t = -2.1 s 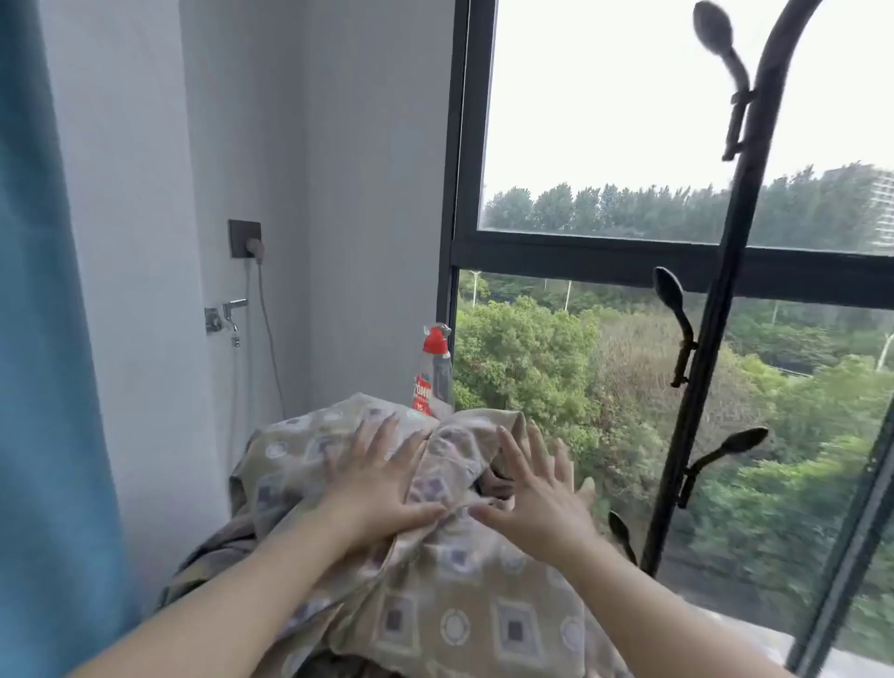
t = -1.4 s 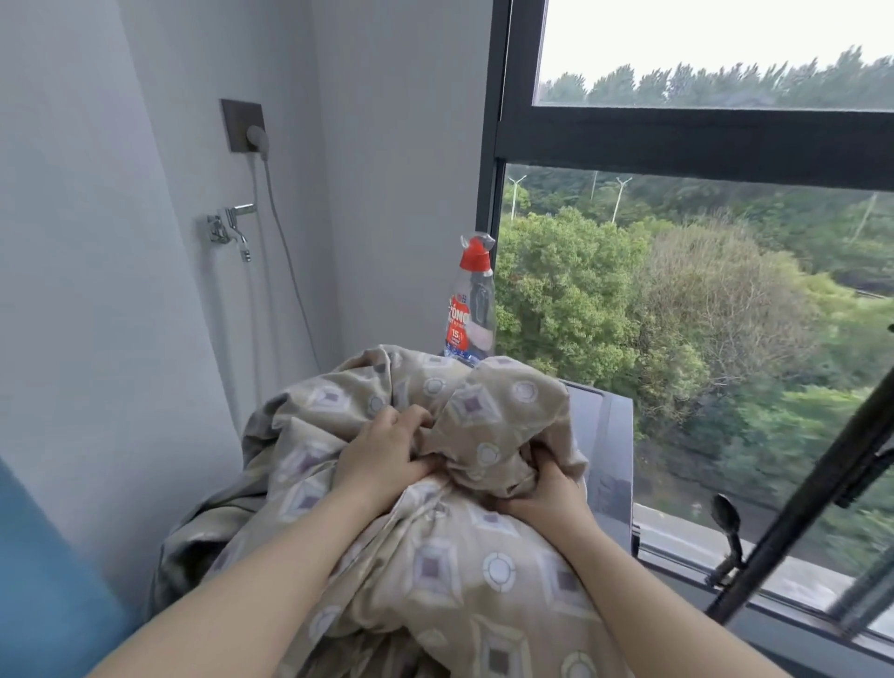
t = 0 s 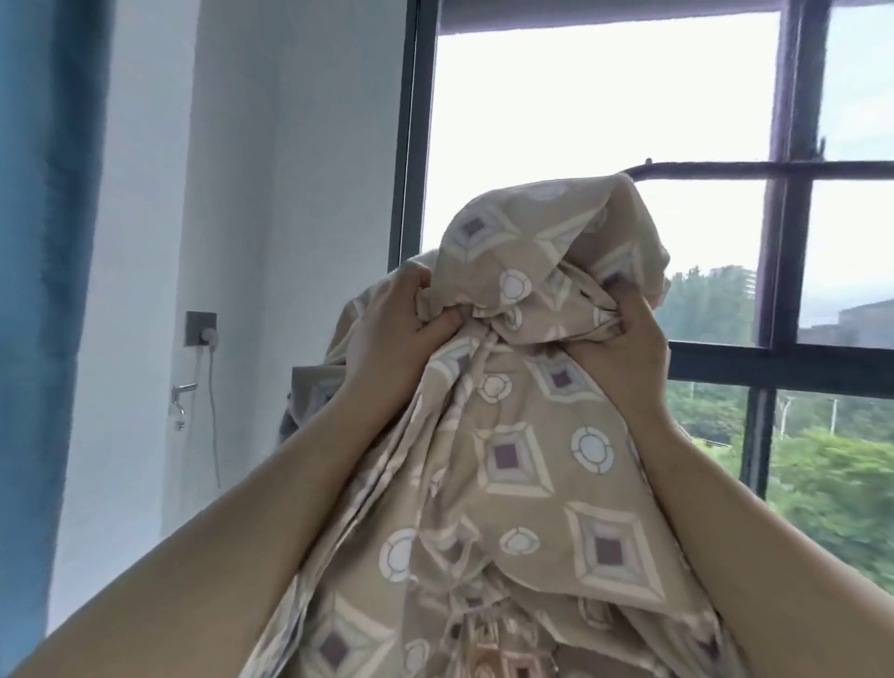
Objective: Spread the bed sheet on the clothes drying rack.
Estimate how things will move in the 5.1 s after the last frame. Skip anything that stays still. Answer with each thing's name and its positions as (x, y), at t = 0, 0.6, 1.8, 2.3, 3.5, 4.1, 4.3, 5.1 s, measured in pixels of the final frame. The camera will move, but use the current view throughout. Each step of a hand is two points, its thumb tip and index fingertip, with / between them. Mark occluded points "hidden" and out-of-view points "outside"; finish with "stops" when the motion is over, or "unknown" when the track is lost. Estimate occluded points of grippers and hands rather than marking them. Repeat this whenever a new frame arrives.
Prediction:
beige patterned bed sheet: (503, 440) (891, 486) outside outside outside outside outside outside
left hand: (473, 305)/(438, 301) (734, 261)/(706, 273) outside outside outside outside outside outside
right hand: (551, 324)/(578, 300) outside outside outside outside outside outside outside

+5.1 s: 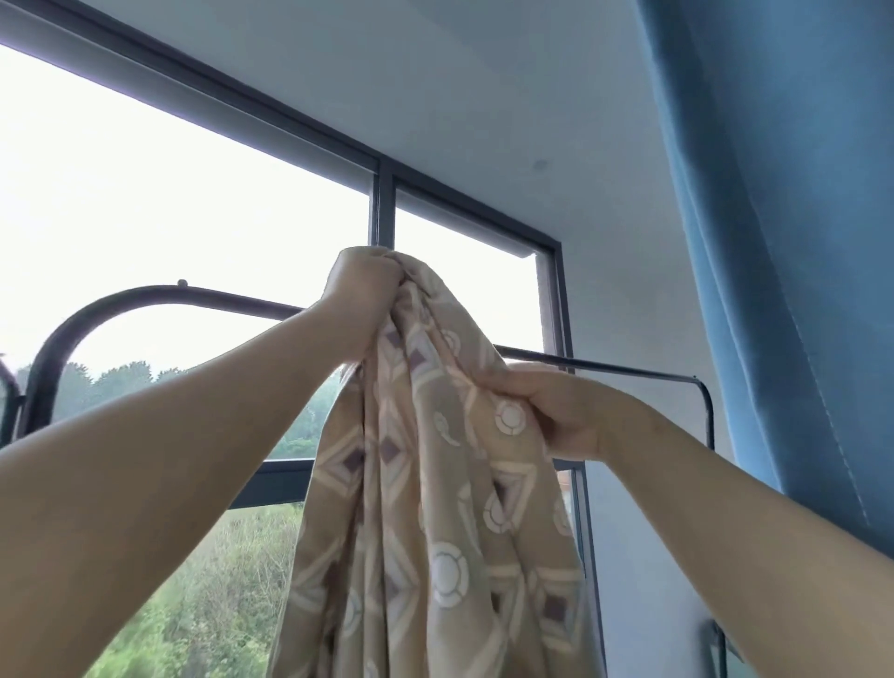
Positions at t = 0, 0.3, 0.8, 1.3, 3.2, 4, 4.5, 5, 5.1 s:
beige patterned bed sheet: (433, 496) (464, 484) (491, 498) (411, 479) (388, 483) (337, 426) (329, 447) (339, 446) (356, 430)
left hand: (384, 286)/(414, 285) (402, 299)/(393, 310) (509, 388)/(480, 359) (378, 289)/(385, 286) (352, 333)/(359, 345) (305, 309)/(284, 304) (335, 328)/(289, 335) (326, 317)/(310, 331) (321, 302)/(318, 315)
right hand: (468, 382)/(445, 397) (592, 325)/(595, 342) (485, 319)/(522, 337) (510, 417)/(512, 435) (471, 427)/(454, 429) (332, 299)/(348, 304) (356, 321)/(364, 321) (437, 329)/(432, 345) (454, 289)/(446, 298)

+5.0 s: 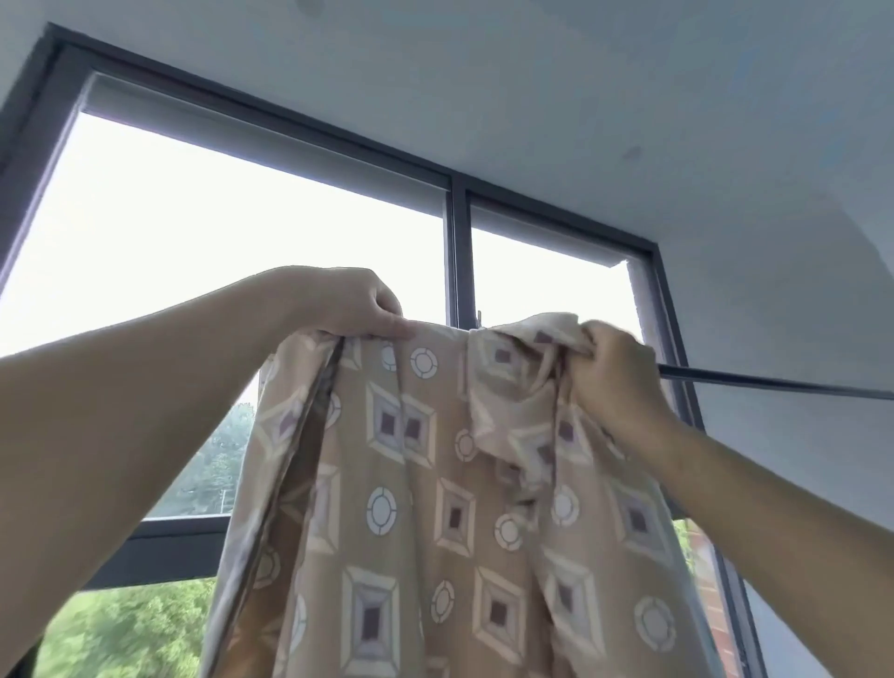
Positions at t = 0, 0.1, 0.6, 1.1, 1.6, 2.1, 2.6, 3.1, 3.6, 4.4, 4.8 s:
beige patterned bed sheet: (447, 510) (466, 483) (446, 460) (441, 492) (426, 502) (468, 492) (525, 418) (517, 468) (553, 473) (594, 465) (600, 452)
left hand: (419, 328)/(398, 348) (411, 308)/(407, 326) (356, 308)/(352, 322) (479, 343)/(434, 366) (471, 348)/(423, 361) (475, 360)/(468, 310) (480, 253)/(477, 268) (528, 356)/(512, 355) (608, 357)/(588, 371) (595, 355)/(582, 369) (498, 305)/(493, 314)
right hand: (573, 334)/(567, 357) (588, 278)/(575, 292) (478, 339)/(477, 352) (486, 348)/(488, 348) (528, 539)/(555, 437) (575, 328)/(569, 343) (612, 212)/(604, 218) (552, 362)/(558, 370) (620, 330)/(632, 331) (724, 331)/(726, 340) (723, 301)/(739, 309)

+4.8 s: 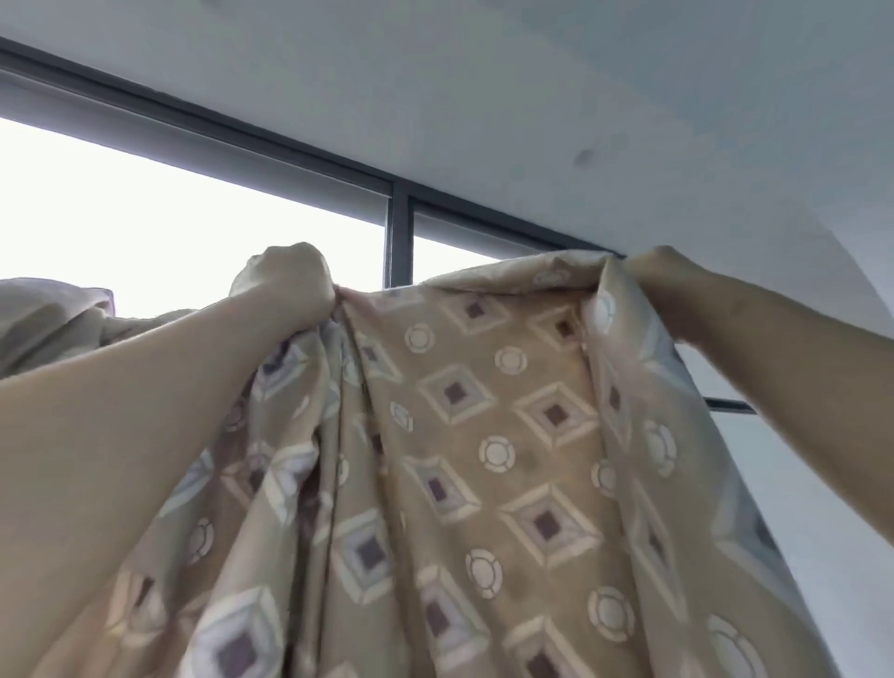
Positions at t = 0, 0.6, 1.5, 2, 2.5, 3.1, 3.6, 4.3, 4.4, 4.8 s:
beige patterned bed sheet: (440, 489) (406, 504) (355, 536) (352, 545) (342, 545) (270, 568) (259, 540) (295, 554) (288, 550) (331, 520)
left hand: (323, 292)/(319, 304) (457, 335)/(453, 344) (406, 330)/(383, 355) unknown
right hand: (605, 280)/(612, 286) (554, 283)/(542, 291) (483, 349)/(481, 371) (410, 329)/(418, 374) (362, 320)/(379, 375) (353, 322)/(363, 363) (131, 322)/(133, 279) (274, 303)/(259, 318) (313, 296)/(297, 303) (429, 334)/(439, 343)

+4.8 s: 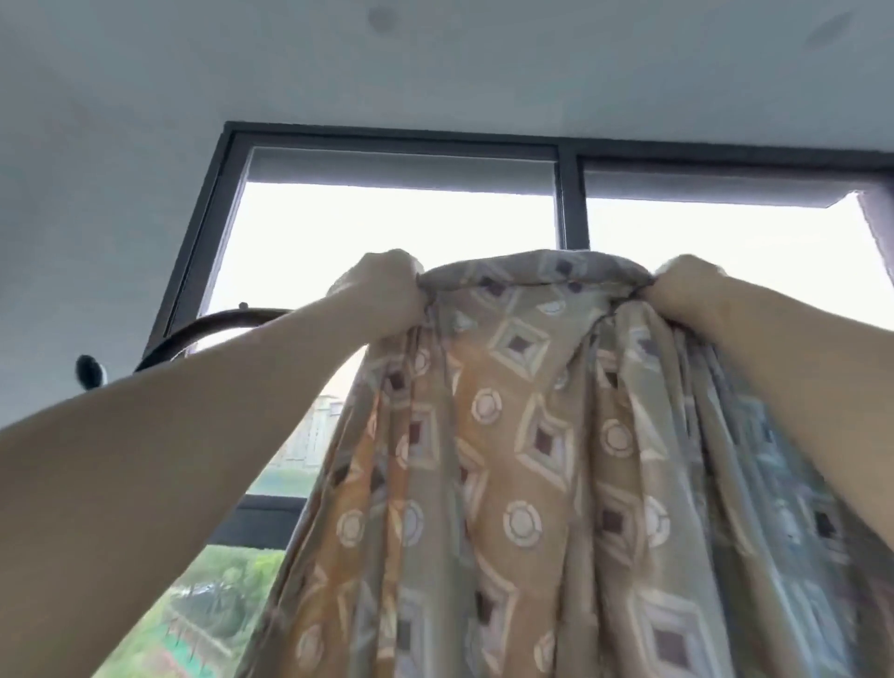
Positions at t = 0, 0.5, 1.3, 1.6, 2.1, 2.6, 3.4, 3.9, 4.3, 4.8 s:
beige patterned bed sheet: (559, 482) (561, 482) (585, 537) (553, 516) (566, 446) (569, 480) (575, 509) (499, 480) (474, 477) (448, 459)
left hand: (424, 282)/(414, 301) (424, 281)/(406, 306) (350, 500)/(362, 535) (315, 328)/(343, 324) unknown
right hand: (639, 294)/(651, 303) (495, 300)/(516, 339) (496, 294)/(526, 330) (508, 297)/(493, 309) (634, 214)/(628, 219) (510, 288)/(519, 328) (497, 305)/(513, 332) (439, 333)/(441, 323) (521, 233)/(503, 240) (464, 265)/(445, 235)

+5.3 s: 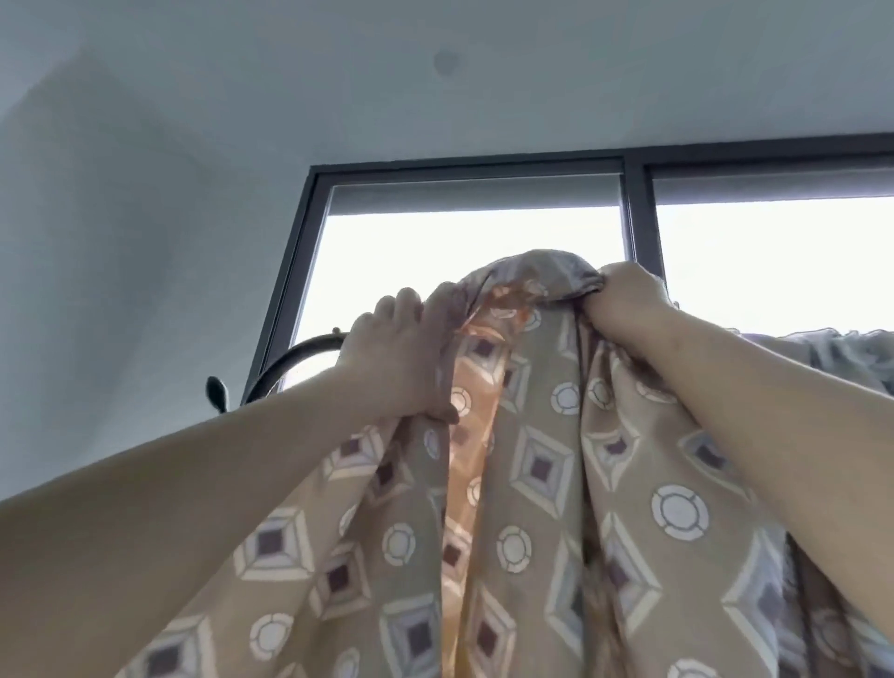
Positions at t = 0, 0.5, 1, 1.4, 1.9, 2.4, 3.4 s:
beige patterned bed sheet: (538, 489) (577, 504) (566, 455) (567, 492) (558, 508) (542, 500) (548, 508)
left hand: (460, 414)/(448, 290) (397, 420)/(395, 439) (507, 279)/(486, 227) (432, 353)/(433, 370) (447, 476)/(461, 362) (345, 264)/(376, 274) (385, 405)/(373, 331)
right hand: (592, 289)/(593, 306) (598, 290)/(588, 300) (654, 279)/(686, 257) (501, 324)/(508, 328) (484, 343)/(518, 367) (492, 336)/(527, 365) (513, 361)/(518, 330)

